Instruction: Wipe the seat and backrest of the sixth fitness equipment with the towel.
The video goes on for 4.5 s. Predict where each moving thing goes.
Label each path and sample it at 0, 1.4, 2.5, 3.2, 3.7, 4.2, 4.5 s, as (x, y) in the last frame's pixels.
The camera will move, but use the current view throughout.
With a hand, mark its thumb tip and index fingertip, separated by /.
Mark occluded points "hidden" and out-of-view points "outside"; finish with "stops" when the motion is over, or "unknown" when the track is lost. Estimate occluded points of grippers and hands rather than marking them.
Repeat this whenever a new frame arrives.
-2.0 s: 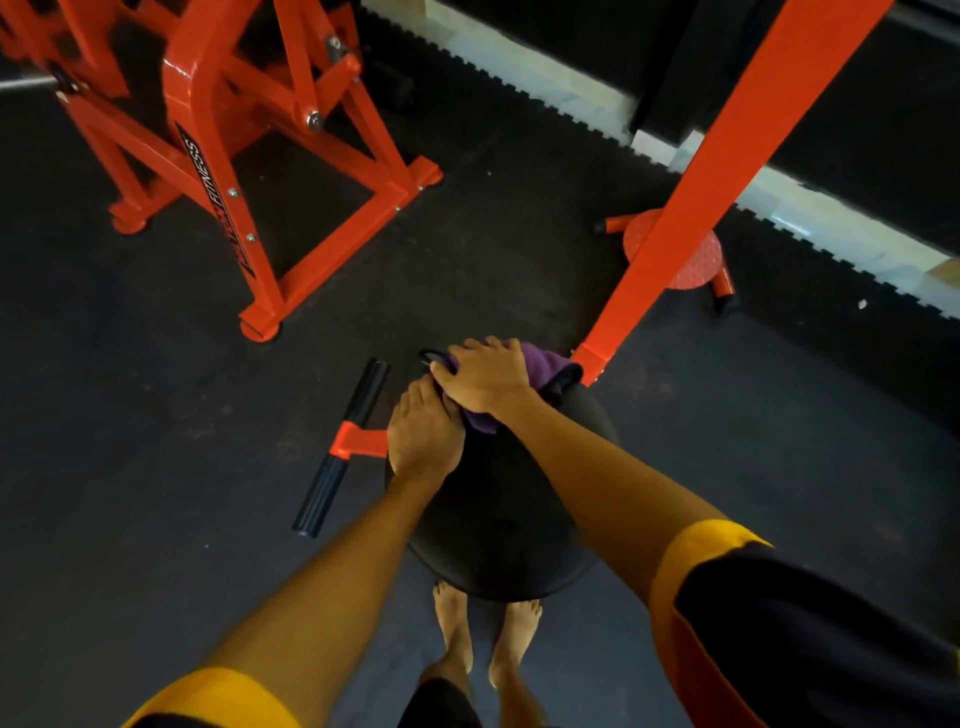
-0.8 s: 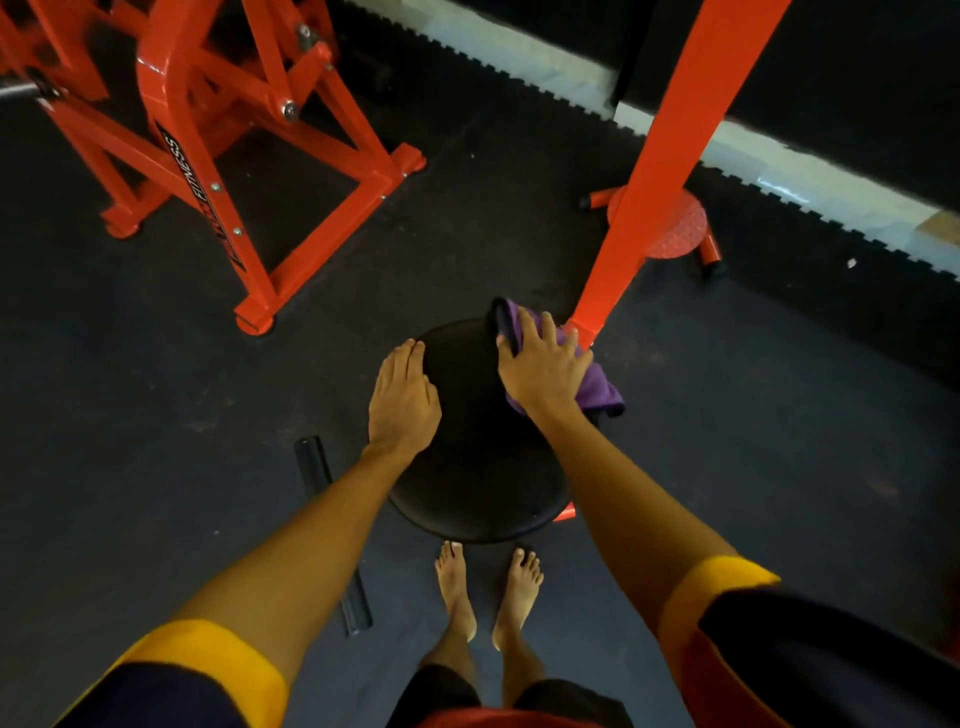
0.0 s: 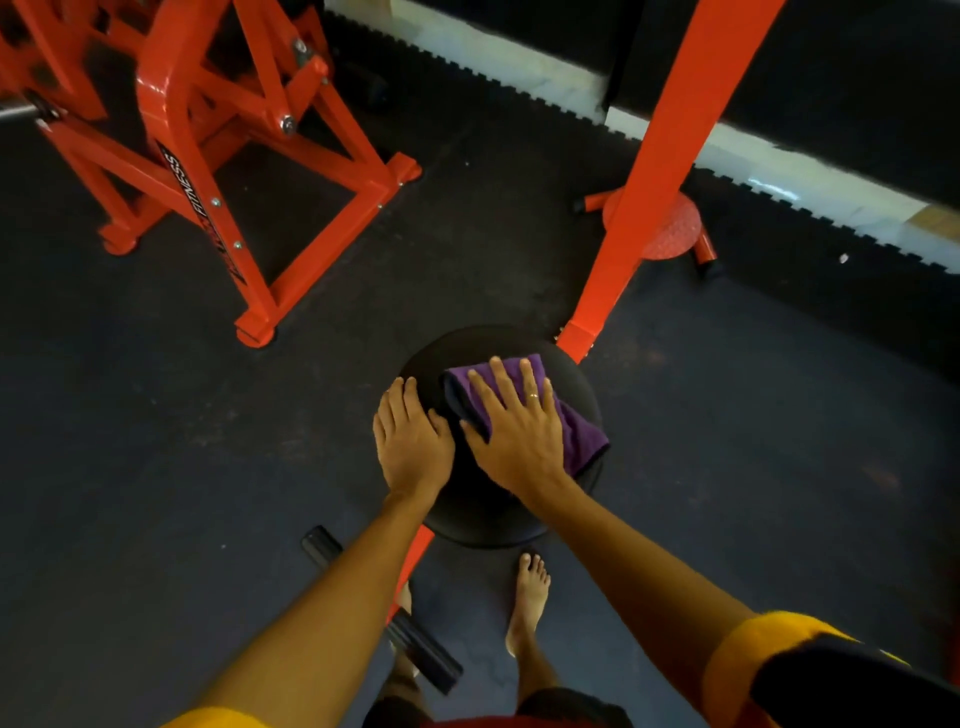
purple towel: (522, 411) (487, 339) (534, 468) (543, 492) (514, 495) (471, 510) (445, 456)
left hand: (430, 416)/(407, 385) (429, 367)/(427, 348) (474, 371)/(481, 340) (471, 421)/(479, 386) (428, 427)/(434, 393) (404, 451)/(403, 409) (385, 444)/(381, 408)
right hand: (465, 423)/(478, 377) (415, 322)/(444, 330) (489, 440)/(524, 410) (517, 476)/(555, 441) (476, 502)/(509, 451) (435, 534)/(455, 468) (394, 445)/(418, 402)

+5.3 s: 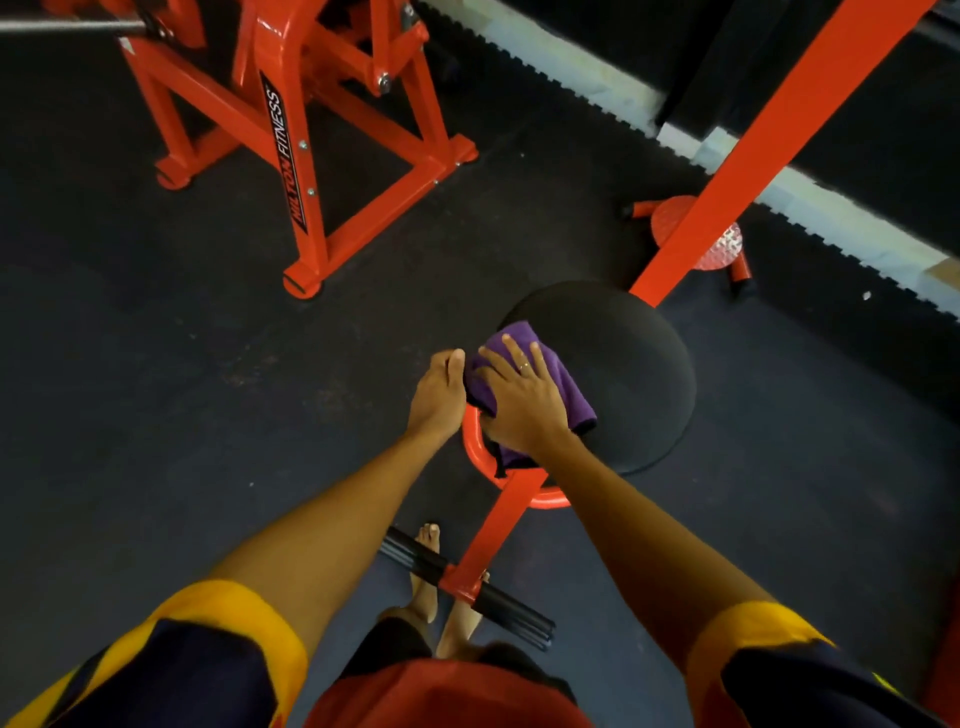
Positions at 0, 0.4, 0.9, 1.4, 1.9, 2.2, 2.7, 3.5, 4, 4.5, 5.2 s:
purple towel: (528, 390) (528, 415) (383, 376) (296, 248) (400, 140) (444, 96) (500, 8) outside outside outside outside
left hand: (456, 354)/(456, 358) (487, 397)/(474, 401) (385, 322)/(362, 324) (299, 221)/(288, 199) (379, 120)/(379, 98) (433, 71)/(437, 63) outside outside outside outside outside
right hand: (479, 417)/(476, 370) (491, 439)/(514, 361) (347, 380)/(427, 293) (333, 219)/(342, 208) (426, 125)/(430, 108) (473, 80)/(475, 58) (527, 3)/outside outside outside outside outside

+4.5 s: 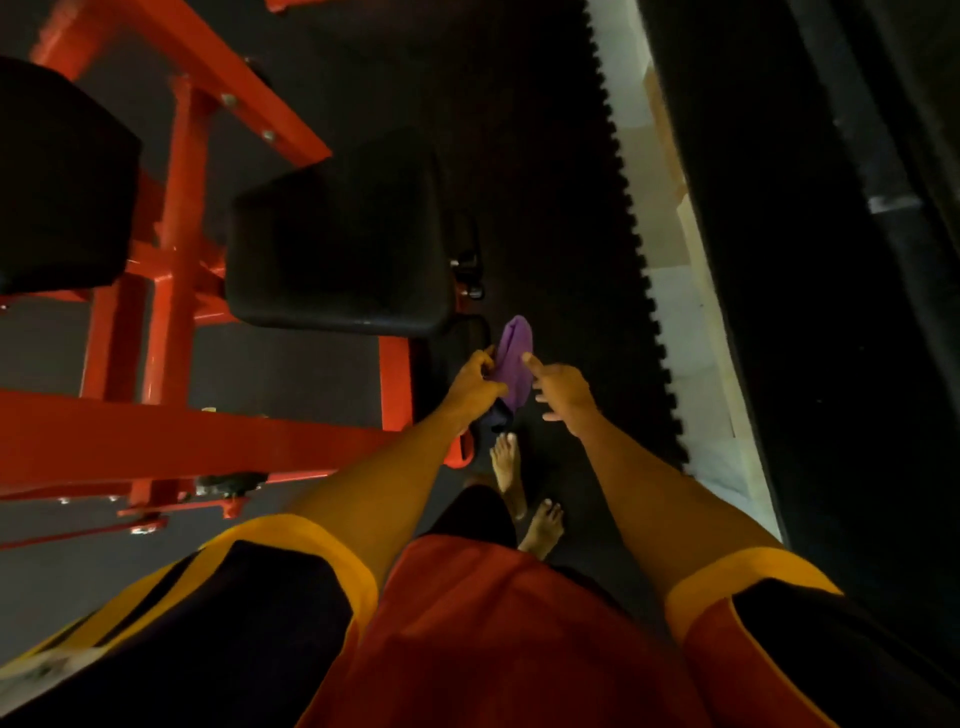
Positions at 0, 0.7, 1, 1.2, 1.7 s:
purple towel: (513, 363) (510, 317) (496, 311) (483, 343) (483, 340)
left hand: (500, 393)/(498, 369) (509, 345)/(508, 337) (468, 355)/(472, 344) (453, 345)/(458, 345) (454, 338)/(452, 354)
right hand: (523, 355)/(531, 379) (520, 320)/(519, 330) (507, 334)/(503, 326) (491, 377)/(486, 368) (460, 346)/(473, 329)

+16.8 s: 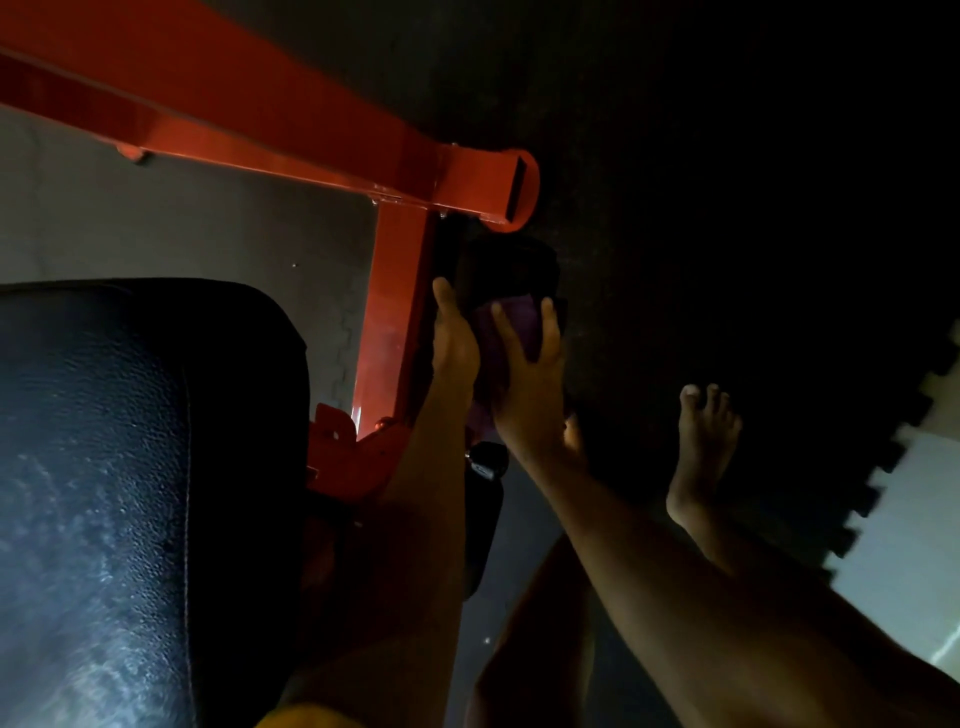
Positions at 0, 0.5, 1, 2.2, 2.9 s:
purple towel: hidden hidden (538, 370) outside (169, 403)

